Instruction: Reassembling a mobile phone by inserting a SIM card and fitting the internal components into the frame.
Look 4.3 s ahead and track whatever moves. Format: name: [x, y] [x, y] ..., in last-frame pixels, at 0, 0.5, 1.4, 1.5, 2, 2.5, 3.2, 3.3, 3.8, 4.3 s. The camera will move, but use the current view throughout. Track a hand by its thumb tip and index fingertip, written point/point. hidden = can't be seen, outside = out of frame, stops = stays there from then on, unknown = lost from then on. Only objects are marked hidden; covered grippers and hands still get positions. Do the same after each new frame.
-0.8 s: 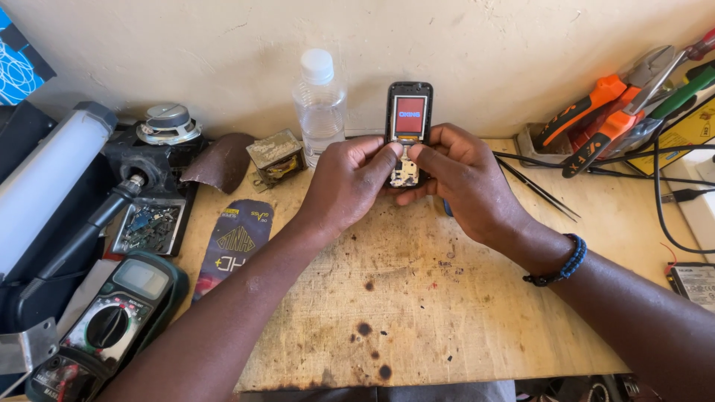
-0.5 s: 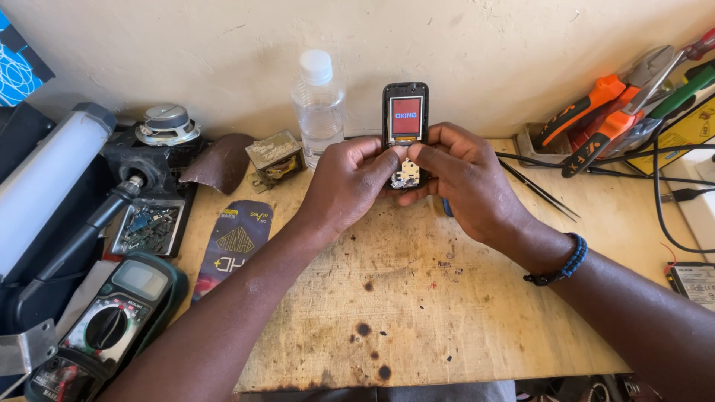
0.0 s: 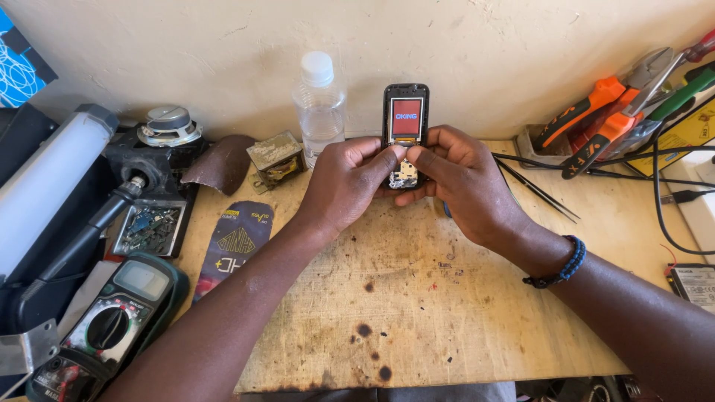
left hand: [397, 148]/[395, 177] [399, 159]/[407, 165] [398, 176]/[416, 158] [396, 174]/[415, 157] [395, 177]/[417, 158] [393, 172]/[413, 140] [395, 160]/[408, 139] [396, 162]/[408, 141] [397, 163]/[410, 145] [397, 165]/[411, 148]
right hand: [407, 149]/[399, 149] [402, 174]/[397, 144] [407, 180]/[398, 141] [407, 181]/[399, 142] [406, 180]/[398, 143] [408, 177]/[400, 139] stops

